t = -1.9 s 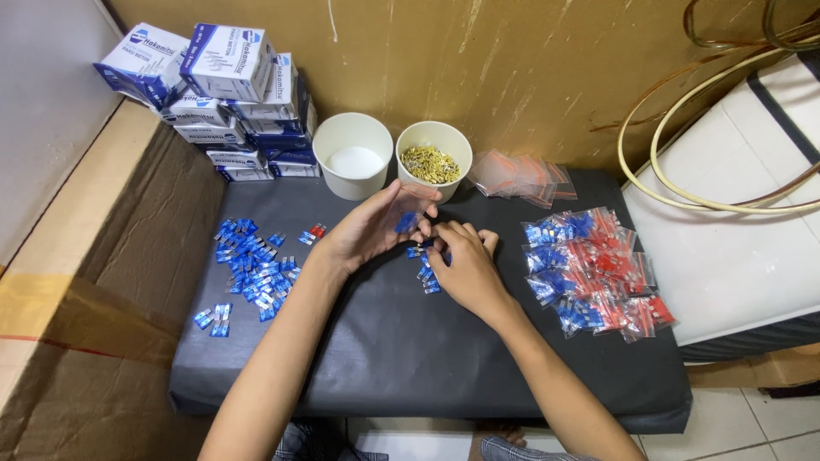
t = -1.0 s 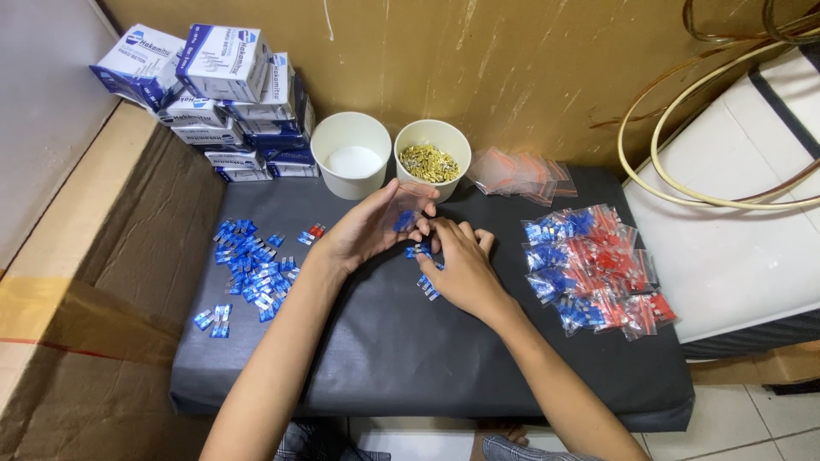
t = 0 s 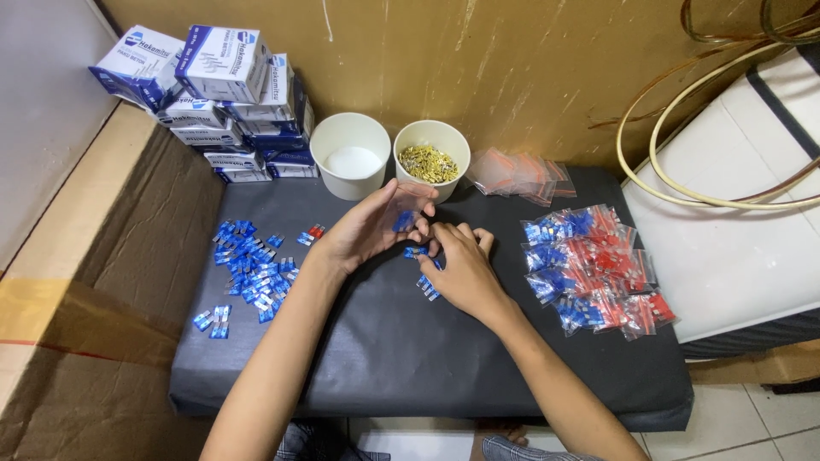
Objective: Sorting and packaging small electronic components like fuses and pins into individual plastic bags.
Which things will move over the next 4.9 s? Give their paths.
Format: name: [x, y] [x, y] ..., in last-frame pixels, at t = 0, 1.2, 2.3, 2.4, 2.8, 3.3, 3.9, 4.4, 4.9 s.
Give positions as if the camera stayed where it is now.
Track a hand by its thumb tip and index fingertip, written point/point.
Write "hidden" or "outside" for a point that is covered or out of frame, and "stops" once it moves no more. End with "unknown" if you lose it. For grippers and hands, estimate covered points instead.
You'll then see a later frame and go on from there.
small clear zip bag of blue fuses: [406, 214] [406, 216] [418, 227] [417, 226] [407, 213] [400, 214] [413, 230] [412, 220] [412, 217]
blue blade fuse: [411, 252] [411, 252] [411, 252] [411, 252] [410, 254] [439, 219] [456, 213] hidden hidden
blue blade fuse: [423, 251] [427, 246] [451, 260] [451, 260] [451, 260] [451, 260] [451, 260] [451, 260] [454, 254]
left hand: [388, 177]/[434, 190] [389, 179]/[436, 190] [422, 204]/[446, 221] [418, 200]/[444, 218] [399, 182]/[434, 195] [390, 178]/[431, 196] [414, 200]/[441, 220] [406, 189]/[440, 208] [406, 185]/[440, 203]
right hand: [422, 258]/[427, 247] [431, 253]/[431, 240] [458, 215]/[452, 205] [456, 216]/[454, 202] [409, 261]/[417, 247] [438, 225]/[449, 216] [464, 216]/[468, 210] [453, 213]/[442, 204] [456, 265]/[451, 251]

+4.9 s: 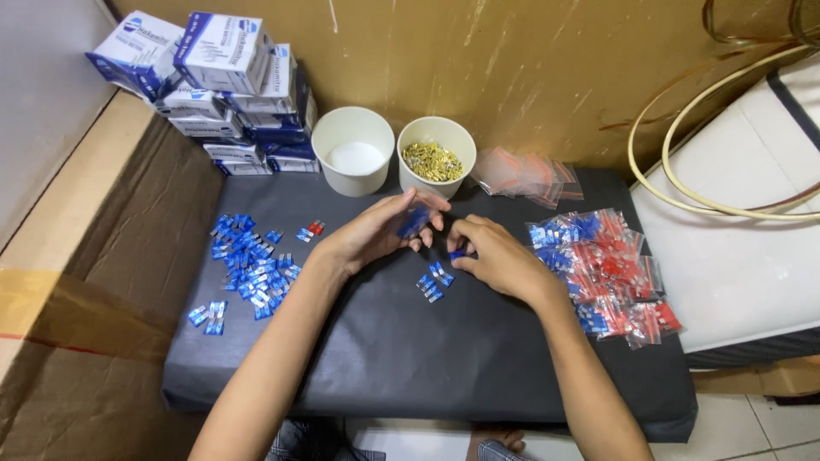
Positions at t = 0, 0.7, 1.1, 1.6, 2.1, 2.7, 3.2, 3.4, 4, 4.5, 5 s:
small clear zip bag of blue fuses: [416, 216] [423, 228] [427, 238] [388, 220] [396, 217] [400, 210] [402, 203] [403, 204] [408, 210] [423, 240] [425, 237]
blue blade fuse: [457, 255] [474, 214] [446, 228] hidden hidden hidden hidden hidden hidden hidden hidden
blue blade fuse: [437, 269] [437, 269] [437, 269] [437, 269] [437, 269] [437, 269] [437, 269] [440, 269] [458, 217] [454, 223] hidden
left hand: [411, 184]/[444, 203] [424, 209]/[448, 218] [432, 215]/[453, 242] [357, 184]/[418, 201] [358, 187]/[416, 191] [365, 174]/[419, 181] [380, 167]/[426, 176] [384, 168]/[427, 177] [396, 174]/[436, 186] [430, 214]/[453, 234] [429, 209]/[452, 228]
right hand: [459, 266]/[455, 252] [469, 213]/[475, 208] [454, 229]/[450, 223] [474, 233]/[453, 225] [457, 229]/[448, 231] [451, 233]/[446, 235] [450, 255]/[437, 250] [444, 280]/[436, 260] [464, 219]/[462, 212] [462, 224]/[462, 221] [465, 229]/[454, 222]

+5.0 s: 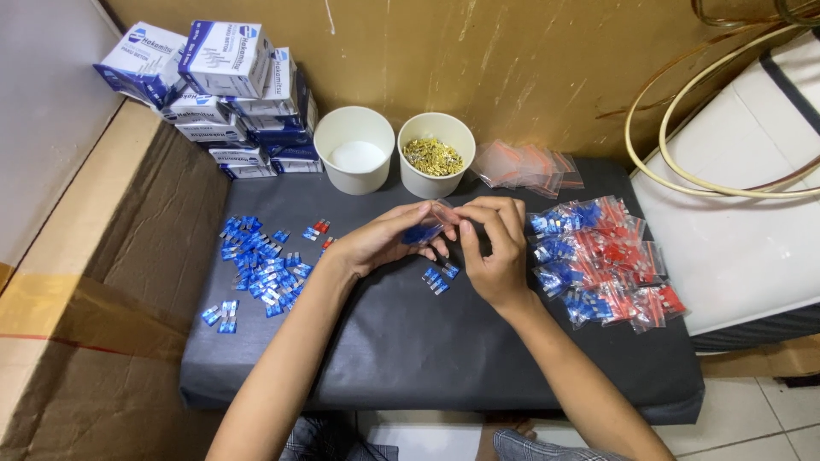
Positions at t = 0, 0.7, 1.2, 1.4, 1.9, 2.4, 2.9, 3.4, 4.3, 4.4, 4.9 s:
blue blade fuse: [450, 270] [450, 270] [450, 270] [450, 270] [449, 271] [457, 244] [467, 211] hidden hidden hidden hidden
left hand: [428, 200]/[452, 219] [425, 199]/[450, 215] [422, 191]/[449, 209] [418, 187]/[448, 203] [412, 183]/[441, 197] [420, 189]/[445, 202] [434, 205]/[453, 211] [432, 205]/[455, 216] [419, 188]/[450, 201] stops
right hand: [464, 219]/[453, 213] [464, 217]/[452, 213] [463, 222]/[458, 214] [456, 266]/[448, 251] [449, 285]/[446, 265] [454, 233]/[456, 224] [476, 206]/[475, 206] [473, 213]/[476, 202] [443, 302]/[430, 274] [442, 302]/[432, 275] [440, 297]/[441, 269]

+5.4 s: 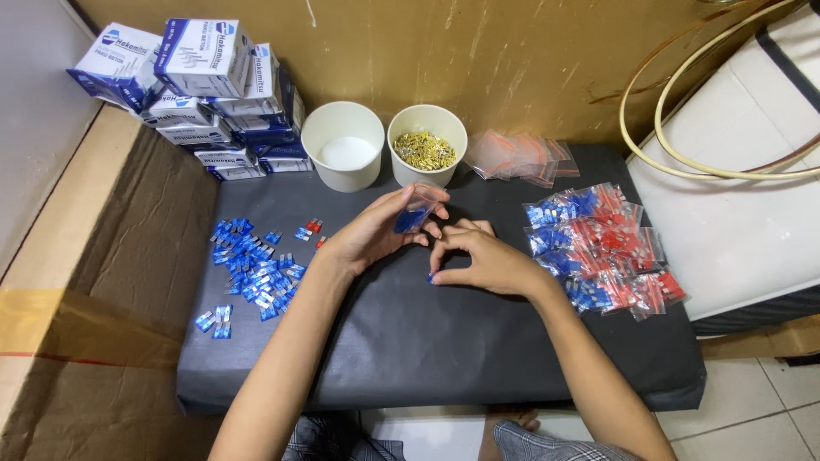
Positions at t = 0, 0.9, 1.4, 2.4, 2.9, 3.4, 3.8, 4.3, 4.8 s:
pair of blue blade fuses: [432, 278] [438, 281] [433, 272] [435, 237] [449, 218] [454, 215] [446, 212] [444, 211] [450, 204]
left hand: [409, 183]/[444, 194] [411, 184]/[445, 193] [409, 184]/[443, 195] [397, 174]/[435, 183] [371, 157]/[438, 185] [443, 225]/[440, 218] [444, 214]/[440, 212] [444, 212]/[441, 216] [404, 171]/[440, 192]
right hand: [433, 286]/[441, 277] [438, 294]/[439, 275] [430, 284]/[437, 268] [436, 244]/[426, 226] [448, 225]/[448, 206] [450, 222]/[454, 208] [454, 216]/[456, 212] [453, 218]/[445, 215] [460, 210]/[455, 209]

